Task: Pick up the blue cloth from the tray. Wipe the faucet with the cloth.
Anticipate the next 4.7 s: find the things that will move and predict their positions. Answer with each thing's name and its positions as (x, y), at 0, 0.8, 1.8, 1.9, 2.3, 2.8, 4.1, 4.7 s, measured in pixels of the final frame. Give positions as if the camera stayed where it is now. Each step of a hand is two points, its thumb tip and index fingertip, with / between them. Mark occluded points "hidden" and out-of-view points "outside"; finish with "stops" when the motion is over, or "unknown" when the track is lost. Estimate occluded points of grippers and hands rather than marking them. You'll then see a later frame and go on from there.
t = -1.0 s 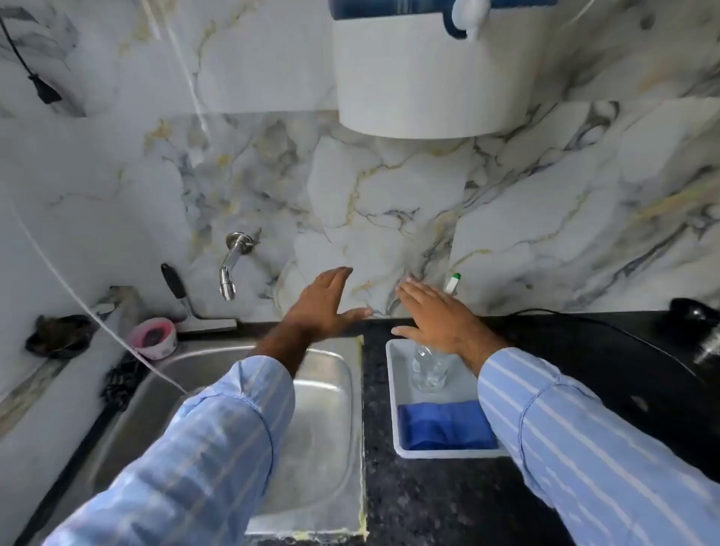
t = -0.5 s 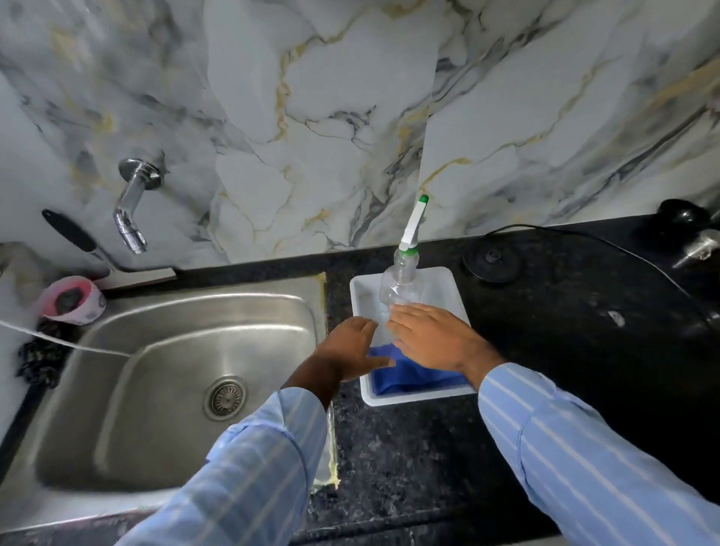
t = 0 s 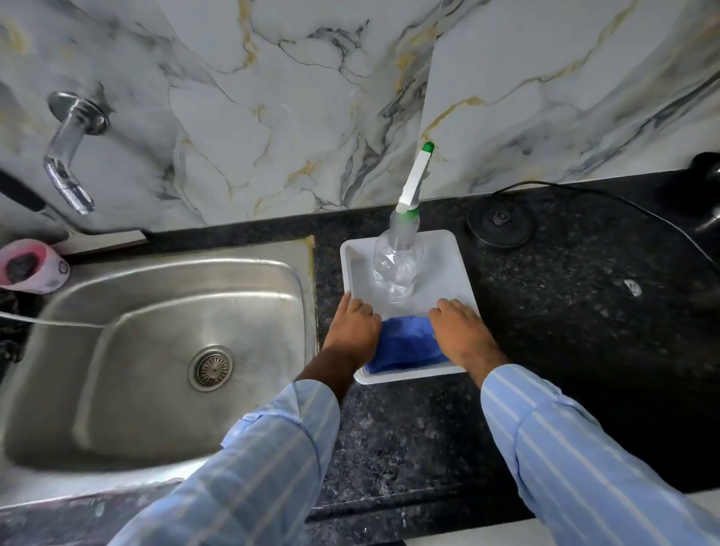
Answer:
blue cloth: (405, 343) (325, 266) (5, 94) (16, 95) (56, 97) (49, 96) (49, 150) (41, 149)
left hand: (376, 333)/(373, 323) (268, 252)/(282, 235) outside outside/(3, 98) (100, 110)/(84, 137) (92, 112)/(93, 124) (79, 164)/(82, 161) (75, 158)/(71, 165)
right hand: (438, 325)/(436, 315) (399, 245)/(402, 253) (107, 99)/(123, 87) (106, 93)/(119, 80) outside outside outside outside

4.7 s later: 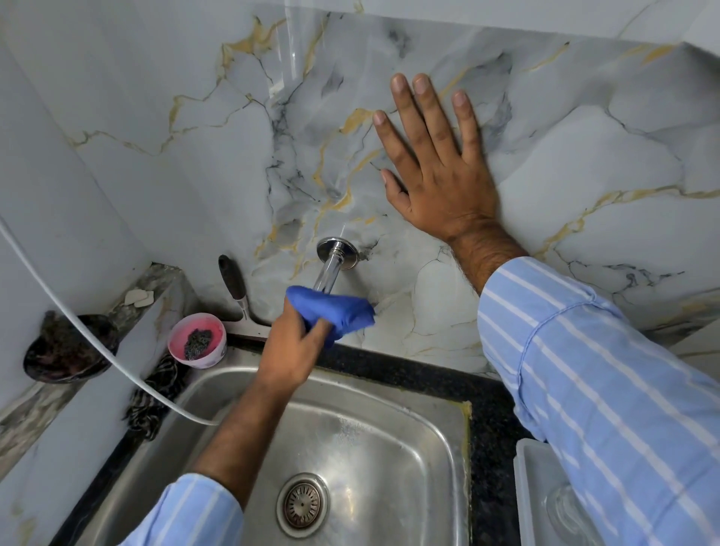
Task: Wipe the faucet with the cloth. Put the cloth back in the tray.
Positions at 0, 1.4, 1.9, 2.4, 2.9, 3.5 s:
blue cloth: (332, 312) (326, 315) (303, 360) (315, 337) (436, 394) outside
left hand: (334, 308)/(325, 309) (336, 322)/(312, 312) (309, 367)/(281, 356) (339, 372)/(265, 323) (345, 377)/(333, 349) (522, 544)/(510, 536)
right hand: (393, 160)/(393, 100) (394, 160)/(394, 101) (400, 176)/(394, 119) (339, 339)/(337, 320) (501, 393)/(509, 386) outside

